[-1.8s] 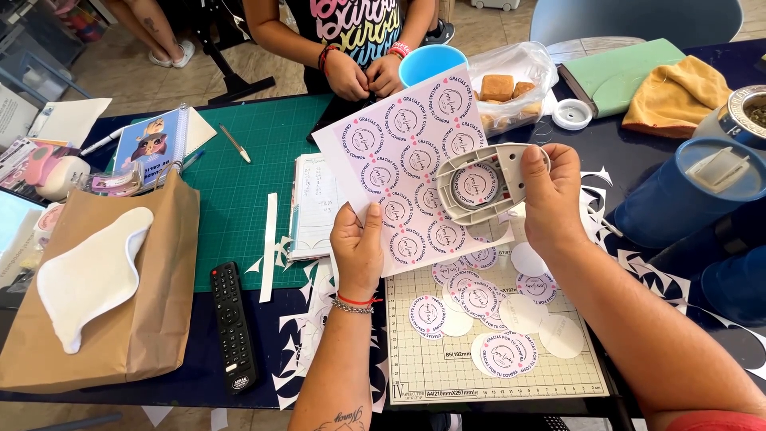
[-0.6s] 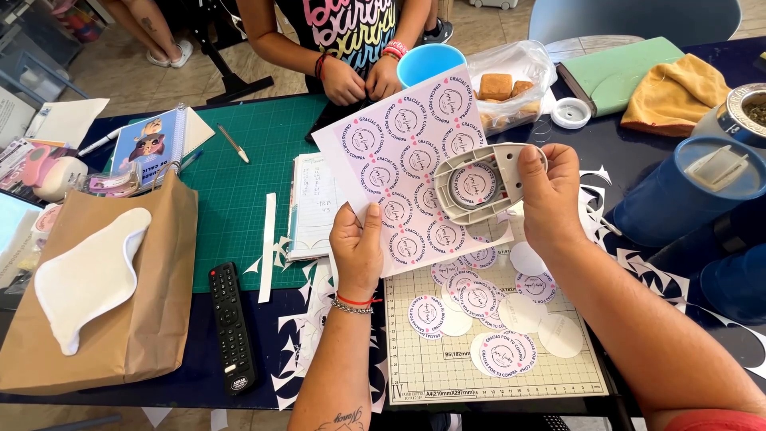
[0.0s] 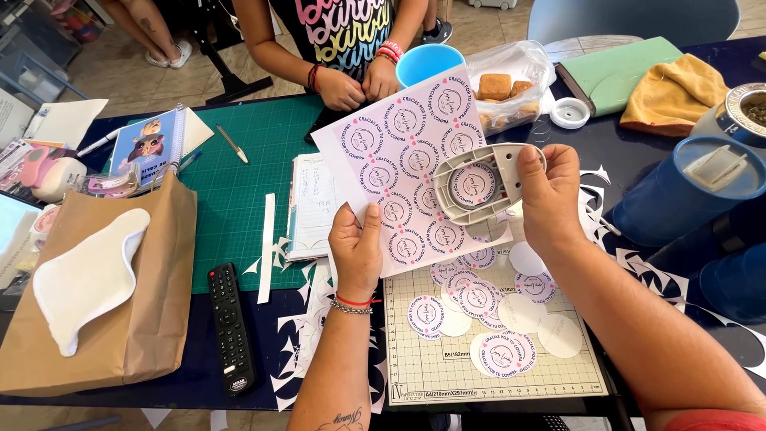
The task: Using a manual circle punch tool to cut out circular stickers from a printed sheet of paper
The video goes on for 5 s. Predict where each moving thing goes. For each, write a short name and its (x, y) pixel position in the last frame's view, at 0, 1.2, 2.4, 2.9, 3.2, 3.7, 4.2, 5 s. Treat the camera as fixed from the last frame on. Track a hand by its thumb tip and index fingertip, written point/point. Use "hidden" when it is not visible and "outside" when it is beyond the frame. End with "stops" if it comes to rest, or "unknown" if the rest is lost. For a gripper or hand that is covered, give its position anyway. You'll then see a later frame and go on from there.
printed sticker sheet: (409, 171) (407, 170) (403, 179) (409, 230) (426, 182) (402, 153) (415, 169) (429, 187)
pink and white circle punch: (486, 182) (486, 181) (498, 181) (500, 209) (554, 181) (576, 192) (590, 239) (544, 217)
left hand: (371, 199)/(375, 199) (369, 204)/(373, 207) (302, 213)/(332, 187) (532, 201)/(521, 169) (570, 172)/(578, 132) (603, 148)/(609, 129) (558, 189)/(560, 207) (420, 235)/(372, 185)
right hand: (530, 150)/(539, 158) (529, 147)/(537, 155) (544, 142)/(564, 145) (533, 193)/(578, 166) (598, 165)/(655, 151) (618, 197)/(683, 147) (551, 246)/(557, 184) (543, 255)/(596, 188)

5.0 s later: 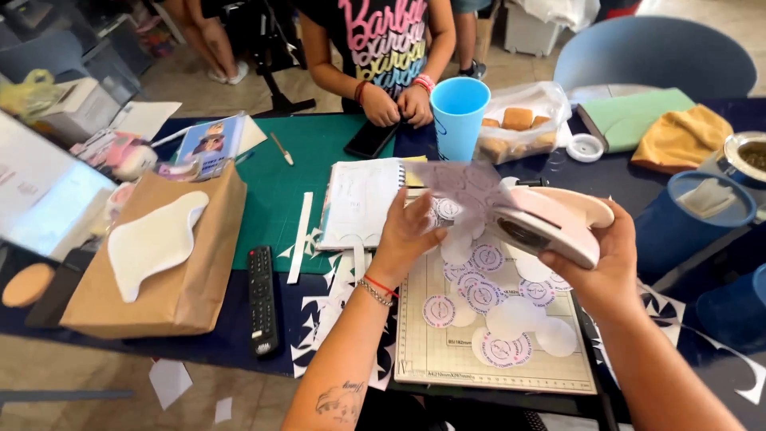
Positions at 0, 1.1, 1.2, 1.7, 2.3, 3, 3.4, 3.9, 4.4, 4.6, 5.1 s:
printed sticker sheet: (452, 192) (485, 218) stops
left hand: (440, 232)/(403, 189) (431, 213)/(437, 203) stops
right hand: (547, 258)/(598, 204) (577, 223)/(563, 204) (582, 222)/(565, 207) (580, 226)/(564, 208) (580, 227)/(566, 209) (578, 224)/(563, 210) (577, 221)/(564, 208) (575, 222)/(562, 210) (574, 224)/(561, 211) (572, 224)/(563, 211) (577, 231)/(574, 214)

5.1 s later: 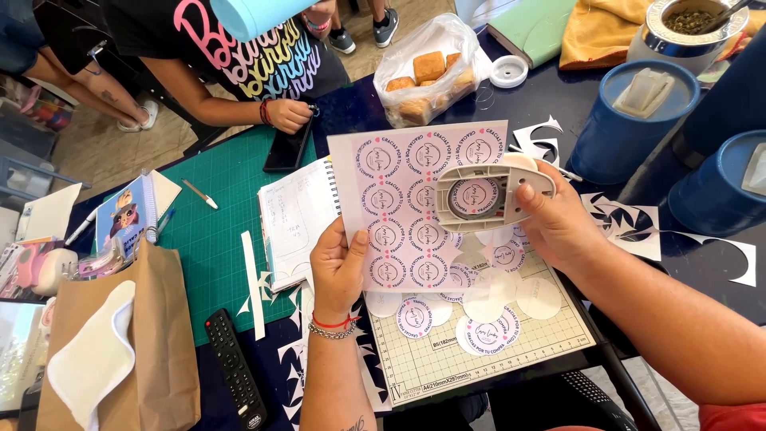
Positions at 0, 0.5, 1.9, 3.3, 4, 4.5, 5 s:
printed sticker sheet: (418, 210) (418, 215) (295, 172) (423, 229) stops
pink and white circle punch: (493, 195) (498, 198) (489, 201) (511, 180) stops
left hand: (358, 229)/(360, 210) (366, 235)/(367, 216) (279, 238)/(276, 223) (369, 234)/(374, 223) stops
right hand: (514, 185)/(508, 161) (521, 184)/(518, 169) (507, 237)/(547, 165) (545, 169)/(546, 150) stops

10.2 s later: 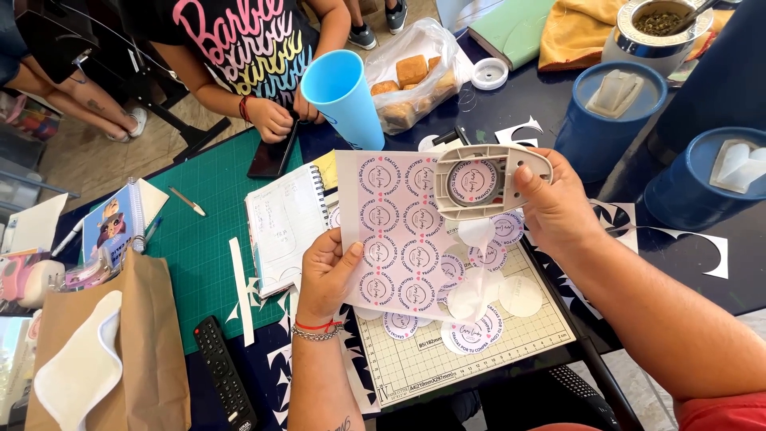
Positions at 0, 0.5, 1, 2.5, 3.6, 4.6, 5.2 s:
printed sticker sheet: (407, 235) (408, 242) (402, 234) (273, 200) (276, 182) (312, 174) (327, 182)
pink and white circle punch: (492, 181) (493, 186) (488, 183) (466, 233) (467, 235) (475, 239) (481, 250)
black-handled scissors: hidden hidden hidden hidden hidden (584, 280) (583, 260)
left hand: (358, 240)/(362, 230) (365, 250)/(367, 239) (355, 250)/(361, 241) (262, 238)/(257, 218) (291, 231)/(276, 207) (326, 232)/(314, 213) (344, 236)/(337, 226)
right hand: (516, 168)/(520, 153) (515, 164)/(518, 162) (511, 163)/(508, 160) (462, 272)/(479, 238) (469, 211)/(472, 198) (500, 251)/(486, 197) (627, 287)/(612, 265)

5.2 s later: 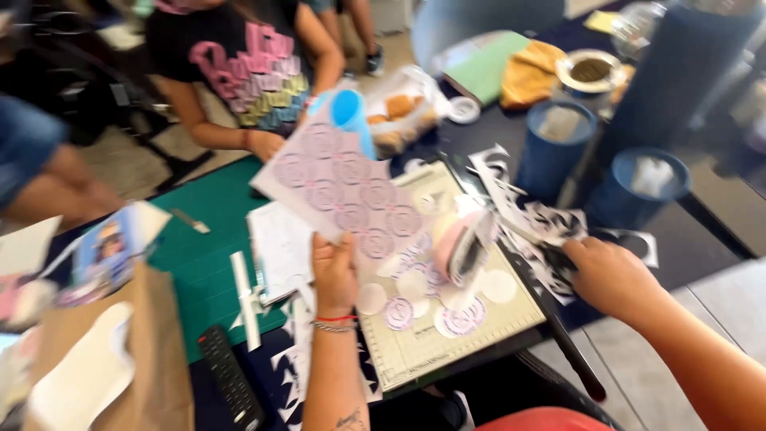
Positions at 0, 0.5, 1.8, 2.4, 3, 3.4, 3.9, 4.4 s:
printed sticker sheet: (335, 189) (391, 176) (468, 184) (470, 182) (483, 200) (487, 200) (499, 211) (515, 226)
black-handled scissors: (548, 253) (575, 238) (572, 256) (562, 257) (565, 255) (567, 255) (572, 245) (580, 239)
left hand: (349, 236)/(343, 228) (397, 230)/(388, 203) (456, 240)/(454, 220) (457, 238)/(453, 217) (469, 247)/(468, 228) (472, 248)/(473, 232) (479, 255)/(480, 239) (492, 266)/(492, 246)
right hand: (584, 274)/(571, 258) (580, 280)/(567, 244) (569, 285)/(548, 265) (557, 294)/(548, 271) (546, 284)/(542, 263) (547, 283)/(545, 260) (547, 273)/(543, 249) (549, 267)/(544, 246)

